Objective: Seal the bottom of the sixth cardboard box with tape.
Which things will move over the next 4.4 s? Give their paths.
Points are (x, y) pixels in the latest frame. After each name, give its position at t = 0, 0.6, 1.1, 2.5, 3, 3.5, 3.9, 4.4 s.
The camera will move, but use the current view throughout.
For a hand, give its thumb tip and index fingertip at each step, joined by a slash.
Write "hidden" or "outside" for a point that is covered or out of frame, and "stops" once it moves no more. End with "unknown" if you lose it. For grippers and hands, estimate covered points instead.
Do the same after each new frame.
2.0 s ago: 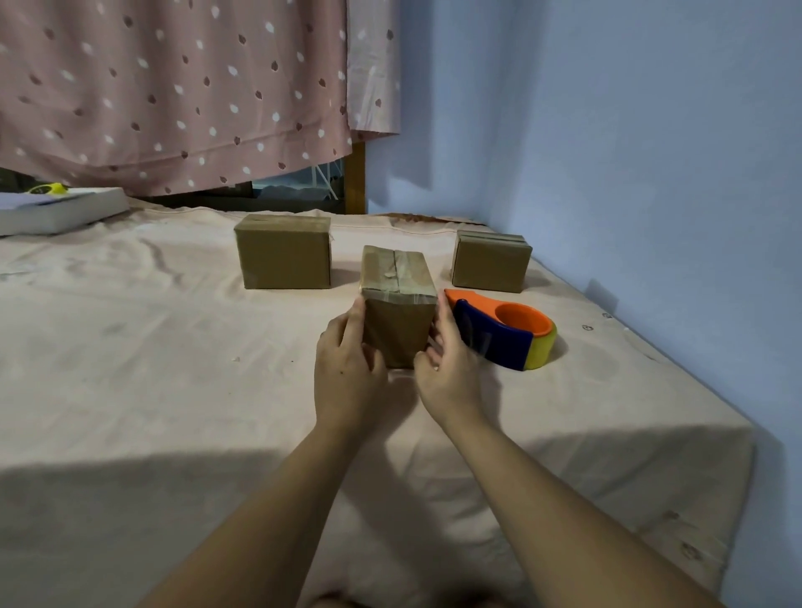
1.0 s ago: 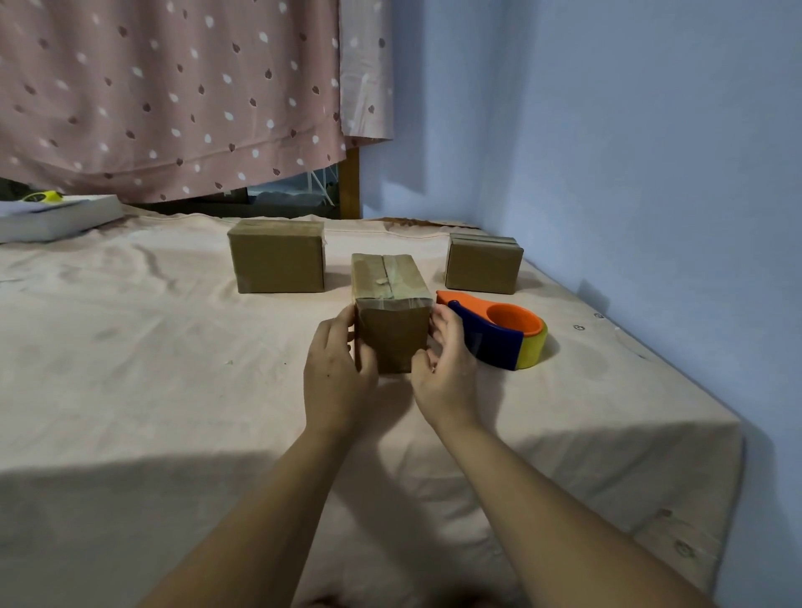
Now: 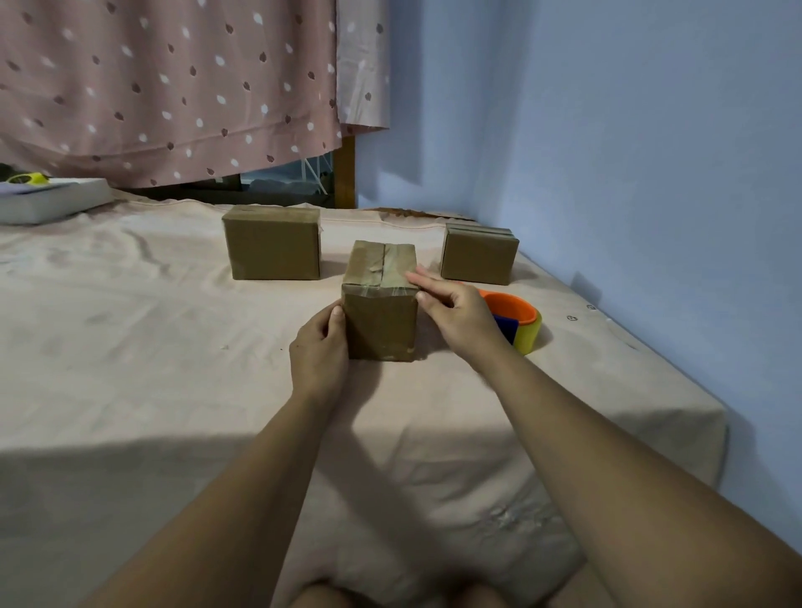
left hand: (330, 307)/(348, 300) (333, 299)/(360, 320) (350, 290)/(349, 260) (357, 304)/(361, 282) (369, 288)/(359, 281) (376, 302)/(354, 281) (379, 291)/(355, 280) (350, 288)/(361, 276)
right hand: (418, 294)/(403, 272) (413, 297)/(409, 276) (414, 296)/(406, 278) (424, 289)/(402, 279) (398, 295)/(403, 277) (397, 299)/(404, 284) (401, 297)/(407, 285) (414, 300)/(410, 284)

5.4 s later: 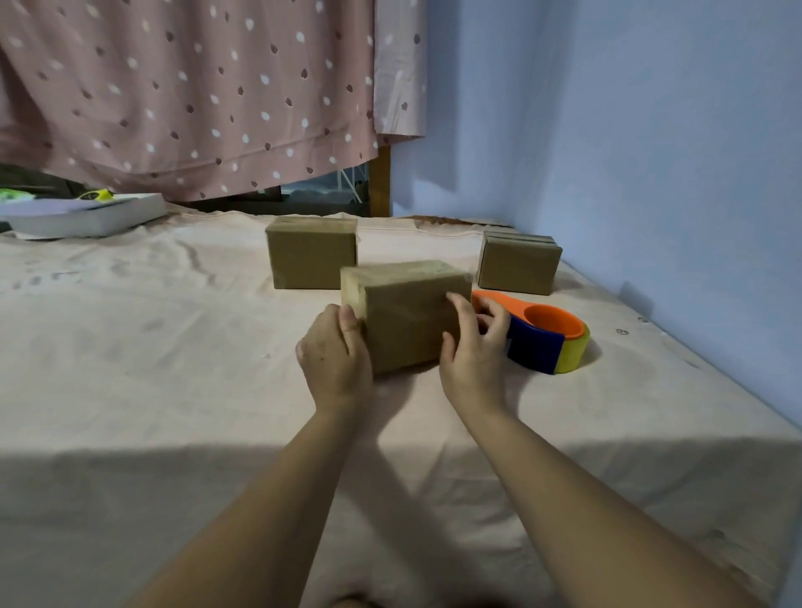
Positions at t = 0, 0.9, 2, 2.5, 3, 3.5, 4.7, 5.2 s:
small cardboard box: (406, 316) (421, 310) (421, 310) (421, 310) (421, 310) (421, 310) (421, 310) (441, 310)
orange and blue tape dispenser: (539, 335) (547, 336) (561, 249) (550, 259) (550, 279) (563, 275) (535, 323) (532, 322)
left hand: (341, 307)/(353, 328) (409, 325)/(355, 278) (516, 268)/(454, 217) (400, 247)/(393, 230) (347, 236)/(351, 238) (360, 267)/(353, 276) (364, 301)/(369, 305) (381, 287)/(364, 256)
right hand: (445, 335)/(449, 296) (479, 305)/(482, 278) (548, 298)/(552, 285) (566, 281)/(575, 275) (557, 302)/(600, 245) (621, 283)/(619, 242) (578, 331)/(583, 288) (574, 331)/(582, 285)

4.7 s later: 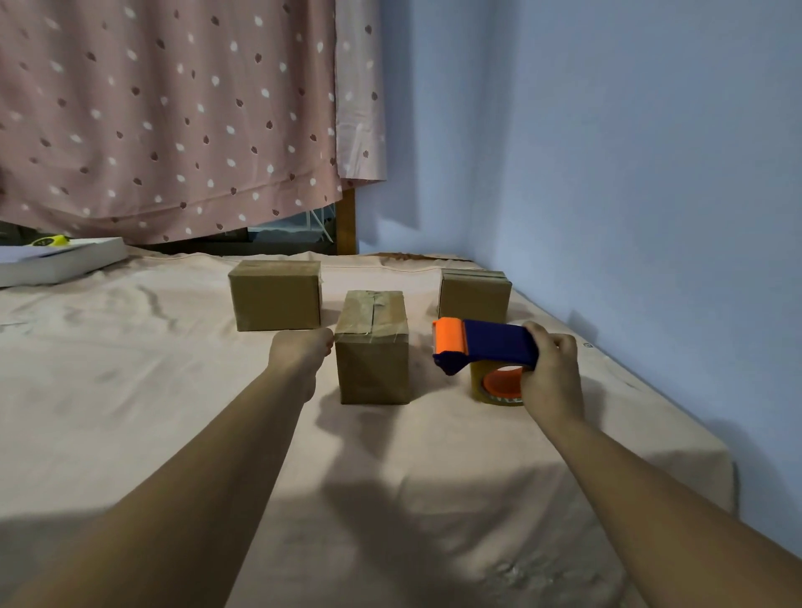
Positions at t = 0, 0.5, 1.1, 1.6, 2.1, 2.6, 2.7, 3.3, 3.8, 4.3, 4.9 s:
small cardboard box: (372, 347) (387, 350) (403, 342) (394, 333) (384, 332) (379, 330) (378, 329) (379, 331) (376, 330) stops
orange and blue tape dispenser: (486, 355) (484, 354) (499, 348) (508, 356) (487, 350) (480, 353) (478, 352) (468, 354) (460, 348) (452, 339) (483, 329)
left hand: (324, 341)/(328, 346) (338, 329)/(322, 300) (417, 352)/(393, 286) (419, 343)/(403, 316) (396, 344)/(404, 304) (395, 350)/(407, 326) (394, 350)/(405, 328) (397, 366)/(415, 315) (415, 368)/(424, 313) (403, 361)/(420, 313) (409, 385)/(409, 344)
right hand: (525, 360)/(526, 321) (521, 361)/(525, 318) (537, 367)/(539, 327) (545, 387)/(539, 317) (504, 359)/(509, 325) (497, 351)/(484, 311) (495, 354)/(482, 313) (490, 349)/(471, 317) (477, 329)/(458, 310) (473, 324)/(461, 303) (513, 316)/(494, 296)

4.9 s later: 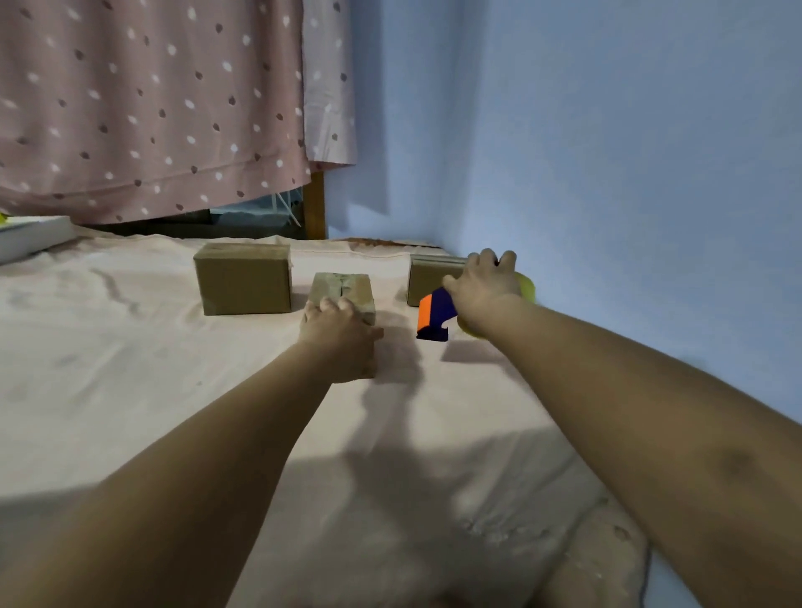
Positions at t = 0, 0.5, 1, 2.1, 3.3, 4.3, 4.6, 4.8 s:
small cardboard box: (347, 307) (342, 305) (345, 307) (344, 330) stops
orange and blue tape dispenser: (449, 311) (463, 298) (453, 330) (471, 281) (480, 290) (491, 311) (475, 309) (466, 302)
left hand: (379, 364)/(379, 327) (378, 349)/(372, 287) (376, 336)/(361, 310) (433, 314)/(448, 331) (357, 268)/(343, 288) (321, 267)/(311, 262) (372, 234)/(354, 234) (401, 227)/(380, 217)
right hand: (476, 299)/(459, 281) (480, 292)/(477, 285) (479, 336)/(476, 340) (478, 266)/(463, 231) (490, 286)/(477, 248) (488, 327)/(495, 263) (458, 324)/(481, 269) (452, 317)/(482, 279)

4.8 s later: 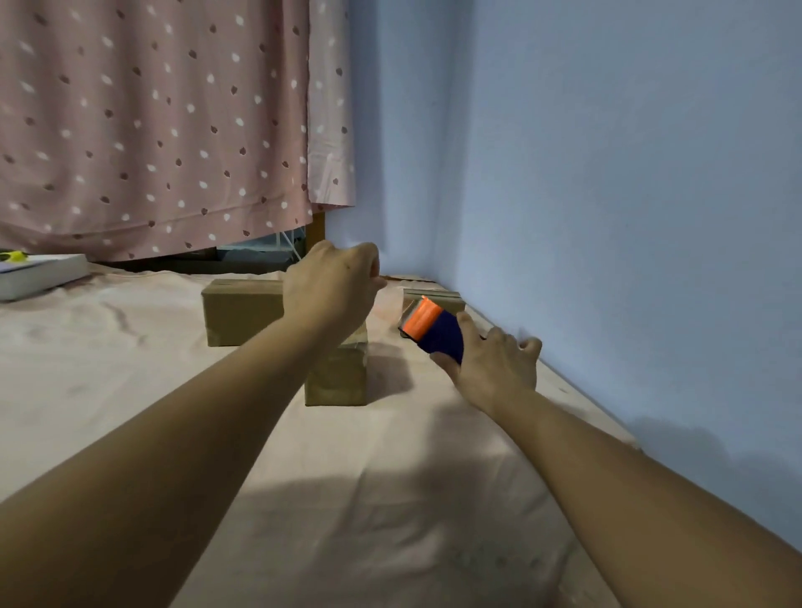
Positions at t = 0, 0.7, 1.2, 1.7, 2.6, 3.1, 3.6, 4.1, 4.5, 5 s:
orange and blue tape dispenser: (439, 331) (442, 348) (444, 349) (434, 348) (412, 368) (411, 376) stops
left hand: (386, 266)/(368, 257) (429, 431)/(436, 402) (454, 440)/(448, 392) (436, 421)/(437, 404) (317, 355)/(290, 335) (292, 358)/(300, 345) (292, 365)/(305, 360) (298, 347)/(304, 335) (306, 344)/(311, 337) (316, 353)/(311, 332)
right hand: (435, 346)/(464, 312) (452, 359)/(440, 326) (436, 355)/(435, 330) (438, 353)/(439, 314) (424, 393)/(405, 346) (393, 327)/(384, 311) (382, 342)/(371, 329) (376, 334)/(366, 329) (380, 342)/(368, 330) (376, 350)/(365, 331)

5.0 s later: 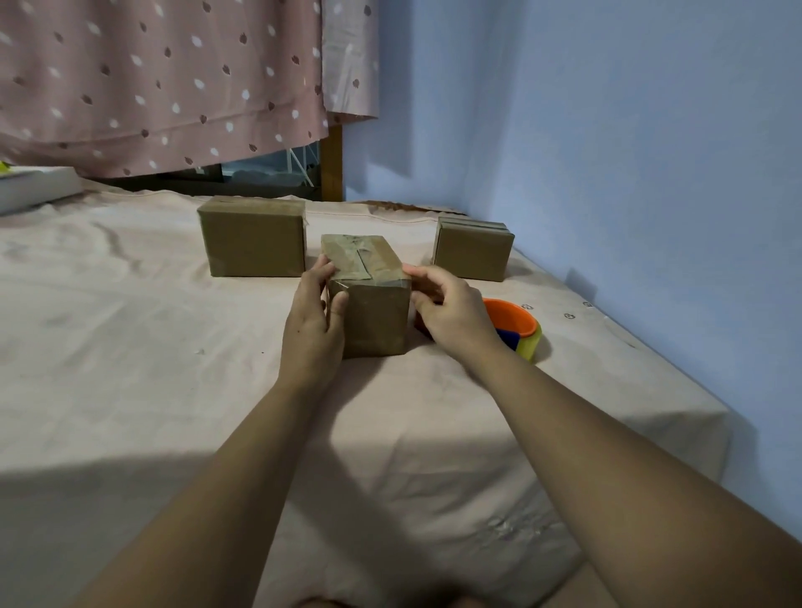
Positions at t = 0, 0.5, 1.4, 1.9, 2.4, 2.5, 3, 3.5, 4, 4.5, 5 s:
small cardboard box: (370, 296) (369, 295) (370, 297) (368, 295) (368, 296) (368, 295) (368, 296) (369, 296) (370, 296) (370, 295) (385, 243)
left hand: (340, 289)/(333, 262) (336, 289)/(333, 262) (336, 287)/(344, 270) (333, 293)/(345, 277) (361, 266)/(342, 280) (362, 270)/(344, 278) (349, 289)/(335, 278) (375, 275)/(338, 270) (361, 287)/(342, 273) (331, 310)/(336, 253) (294, 214)/(304, 212)
right hand: (414, 289)/(401, 264) (400, 294)/(400, 282) (392, 296)/(386, 260) (412, 286)/(384, 267) (389, 269)/(387, 273) (388, 274)/(386, 270) (388, 282)/(387, 263) (387, 281)/(389, 258) (388, 282)/(390, 257) (395, 288)/(397, 258) (425, 175)/(419, 189)

